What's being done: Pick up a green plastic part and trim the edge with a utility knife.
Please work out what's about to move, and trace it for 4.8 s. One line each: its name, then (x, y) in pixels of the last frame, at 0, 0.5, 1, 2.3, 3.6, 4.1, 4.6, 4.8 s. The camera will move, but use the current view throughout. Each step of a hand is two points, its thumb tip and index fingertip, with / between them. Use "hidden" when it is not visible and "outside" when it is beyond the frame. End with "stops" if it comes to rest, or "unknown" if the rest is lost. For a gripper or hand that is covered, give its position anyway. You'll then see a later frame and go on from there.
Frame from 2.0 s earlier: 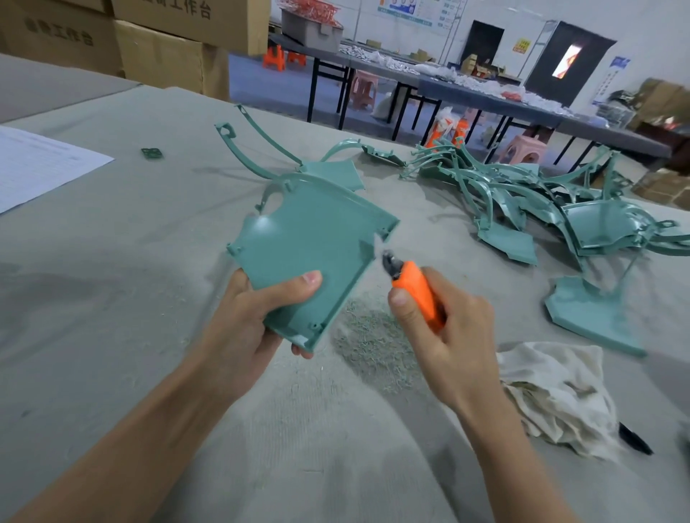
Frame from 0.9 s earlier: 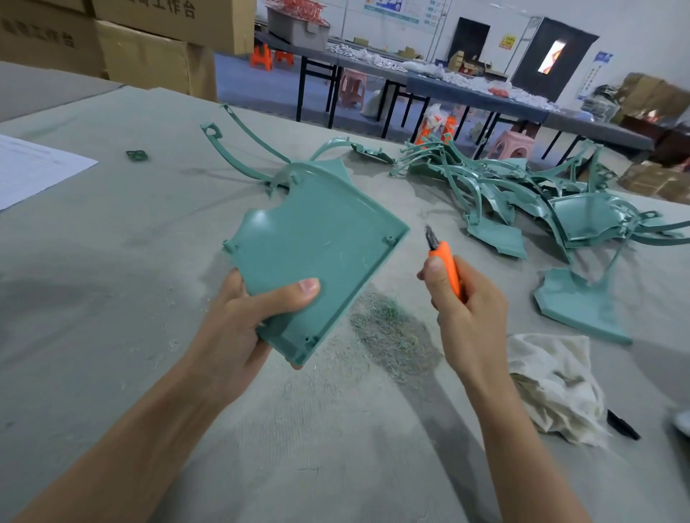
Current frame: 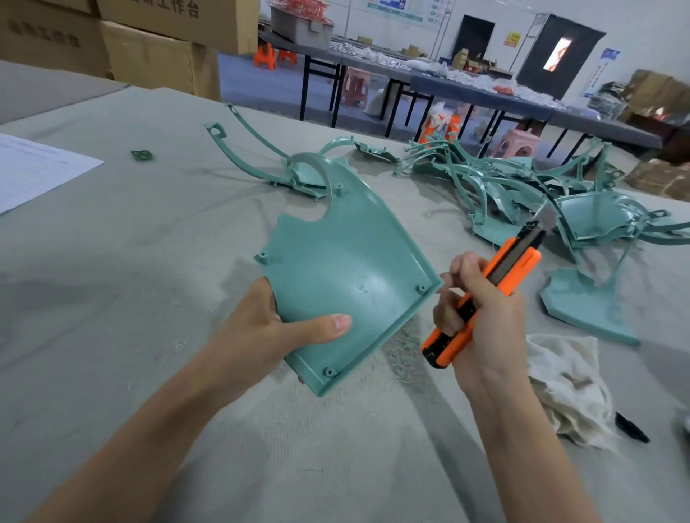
green plastic panel with curved arm: (345, 278) (370, 240) (305, 256) (329, 273) (311, 348) (299, 373) (301, 388) (306, 386)
orange utility knife: (487, 289) (466, 291) (402, 300) (405, 284) (390, 306) (388, 307) (388, 321) (387, 315)
left hand: (348, 327)/(355, 274) (345, 283)/(297, 214) (282, 288)/(298, 237) (293, 294)/(318, 249) (298, 246)/(323, 259) (296, 254)/(265, 300) (293, 274)/(261, 313) (292, 272)/(265, 312)
right hand: (459, 252)/(455, 278) (405, 274)/(433, 282) (403, 276)/(350, 281) (385, 269)/(410, 319) (336, 322)/(389, 345) (396, 270)/(335, 317) (356, 318)/(407, 352) (356, 315)/(397, 350)

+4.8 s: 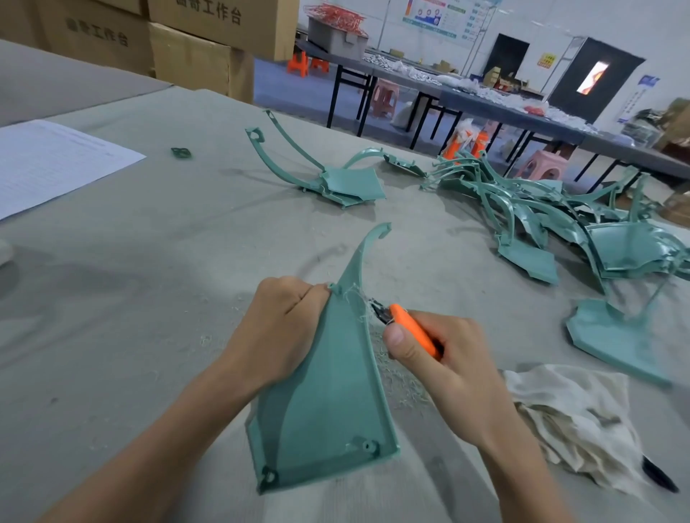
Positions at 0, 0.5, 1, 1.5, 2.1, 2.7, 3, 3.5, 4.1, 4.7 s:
green plastic panel with curved arm: (326, 394) (338, 411) (345, 418) (334, 411) (341, 417) (326, 408) (321, 414) (327, 428) (323, 421) (334, 431)
orange utility knife: (414, 331) (427, 308) (451, 282) (468, 308) (425, 313) (432, 287) (414, 311) (432, 304) (418, 304) (450, 294)
left hand: (319, 278)/(292, 316) (345, 292)/(307, 328) (362, 298)/(315, 329) (350, 299)/(310, 319) (360, 293)/(347, 320) (372, 289)/(379, 315) (365, 288)/(361, 313) (391, 310)/(373, 331) (378, 295)/(364, 327) (403, 321)/(374, 342)
right hand: (386, 329)/(420, 367) (405, 293)/(434, 348) (434, 260)/(436, 315) (480, 240)/(424, 297) (371, 292)/(409, 317) (434, 274)/(414, 321) (409, 299)/(422, 352) (418, 284)/(434, 339) (401, 284)/(418, 339) (430, 263)/(442, 324)

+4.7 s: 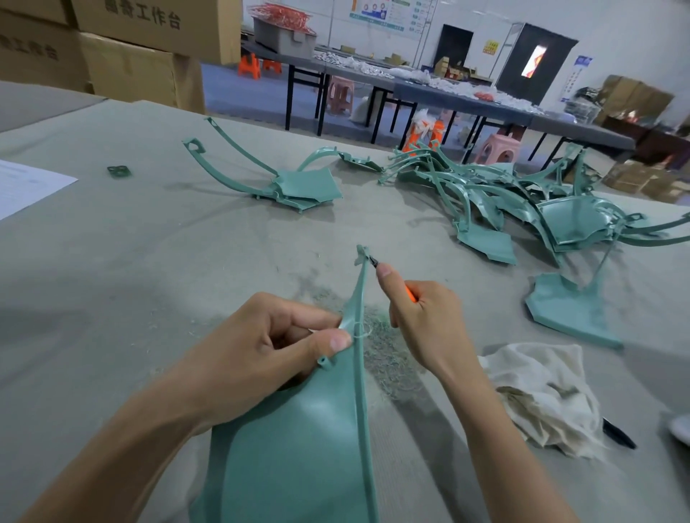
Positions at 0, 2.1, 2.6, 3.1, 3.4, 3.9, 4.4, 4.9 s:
green plastic panel with curved arm: (293, 453) (297, 419) (199, 386) (308, 358) (304, 384) (284, 415) (286, 419) (295, 426)
orange utility knife: (406, 291) (409, 306) (333, 358) (408, 299) (407, 320) (364, 334) (363, 336) (372, 321)
left hand: (350, 330)/(332, 351) (318, 292)/(331, 309) unknown
right hand: (381, 264)/(404, 321) (370, 292)/(369, 312) (275, 370)/(273, 359) (346, 334)/(352, 310) (412, 273)/(363, 294) (347, 332)/(325, 332) (350, 330)/(325, 316) (359, 313)/(349, 301)

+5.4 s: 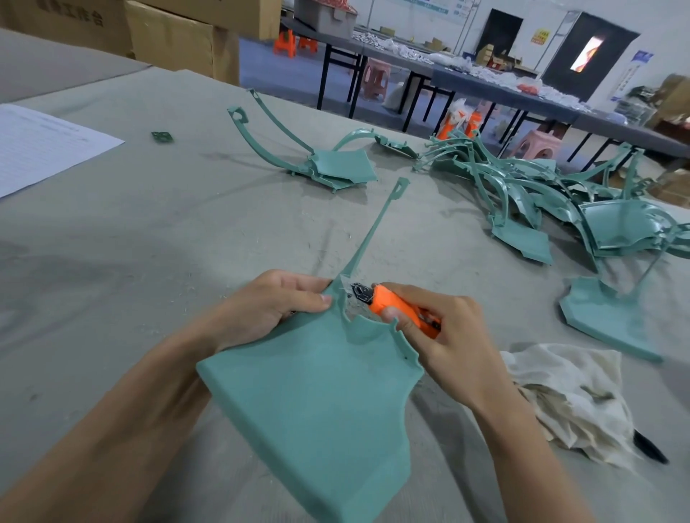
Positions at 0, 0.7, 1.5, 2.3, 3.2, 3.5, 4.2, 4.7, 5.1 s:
green plastic panel with curved arm: (320, 397) (322, 406) (321, 408) (320, 416) (326, 420) (324, 413) (310, 381) (340, 438) (333, 452)
orange utility knife: (401, 308) (411, 291) (409, 296) (439, 279) (441, 279) (437, 275) (459, 267) (494, 280) (495, 277)
left hand: (334, 306)/(362, 300) (339, 317)/(368, 312) (339, 321)/(367, 314) (354, 344)/(375, 327) (347, 337)/(370, 336) (346, 336)/(372, 336) (344, 336)/(370, 331) (371, 363)/(377, 367) (395, 318)/(393, 313)
right hand: (386, 298)/(371, 292) (400, 283)/(396, 268) (399, 287)/(390, 277) (425, 271)/(424, 259) (427, 272)/(429, 257) (419, 268)/(430, 251) (442, 258)/(440, 263) (442, 254)/(468, 299) (442, 252)/(432, 265)

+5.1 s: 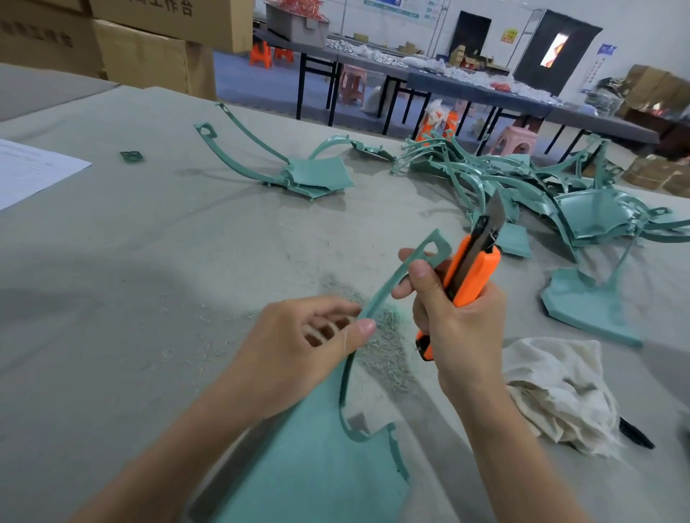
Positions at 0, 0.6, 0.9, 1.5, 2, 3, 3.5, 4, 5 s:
green plastic panel with curved arm: (315, 469) (325, 482) (330, 483) (322, 488) (314, 487) (307, 494) (297, 489) stops
orange utility knife: (466, 278) (430, 285) (430, 290) (473, 278) (445, 297) (439, 292) (456, 282) (451, 288) (440, 295)
left hand: (371, 326)/(372, 321) (362, 317)/(378, 320) (366, 320)/(377, 325) (363, 321)/(375, 331) (363, 320)/(375, 331) (373, 325)/(384, 337) (370, 321)/(382, 331) (366, 321)/(379, 332) (370, 323)/(385, 340)
right hand: (413, 257)/(404, 271) (384, 272)/(395, 253) (390, 274)/(395, 281) (439, 254)/(429, 267) (392, 273)/(395, 283) (408, 274)/(393, 267) (414, 268)/(411, 261) (410, 266)/(405, 270) (403, 277)/(390, 275)

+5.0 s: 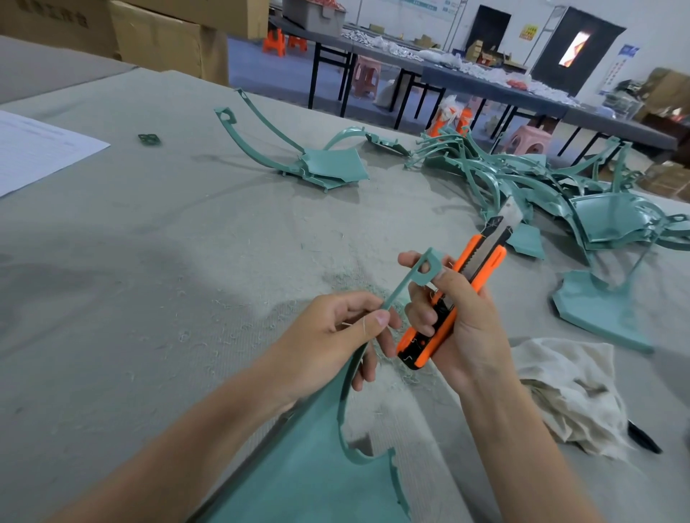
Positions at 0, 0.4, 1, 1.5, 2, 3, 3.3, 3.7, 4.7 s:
green plastic panel with curved arm: (307, 474) (316, 474) (322, 475) (317, 466) (306, 467) (274, 482) (270, 488) (316, 439) (324, 362)
orange utility knife: (458, 289) (464, 290) (455, 291) (465, 291) (413, 290) (428, 294) (449, 277) (444, 260) (474, 153)
left hand: (386, 314)/(400, 332) (386, 311)/(395, 323) (393, 311)/(405, 319) (378, 308)/(390, 320) (348, 284)/(355, 297) (360, 302)/(362, 309) (362, 304)/(364, 315) (319, 246)/(344, 248) (353, 174)/(357, 168)
right hand: (421, 270)/(408, 267) (450, 248)/(417, 249) (463, 253)/(410, 249) (452, 251)/(422, 251) (391, 280)/(404, 296) (396, 285)/(416, 294) (427, 264)/(441, 298) (429, 262)/(431, 253) (454, 160)/(467, 102)

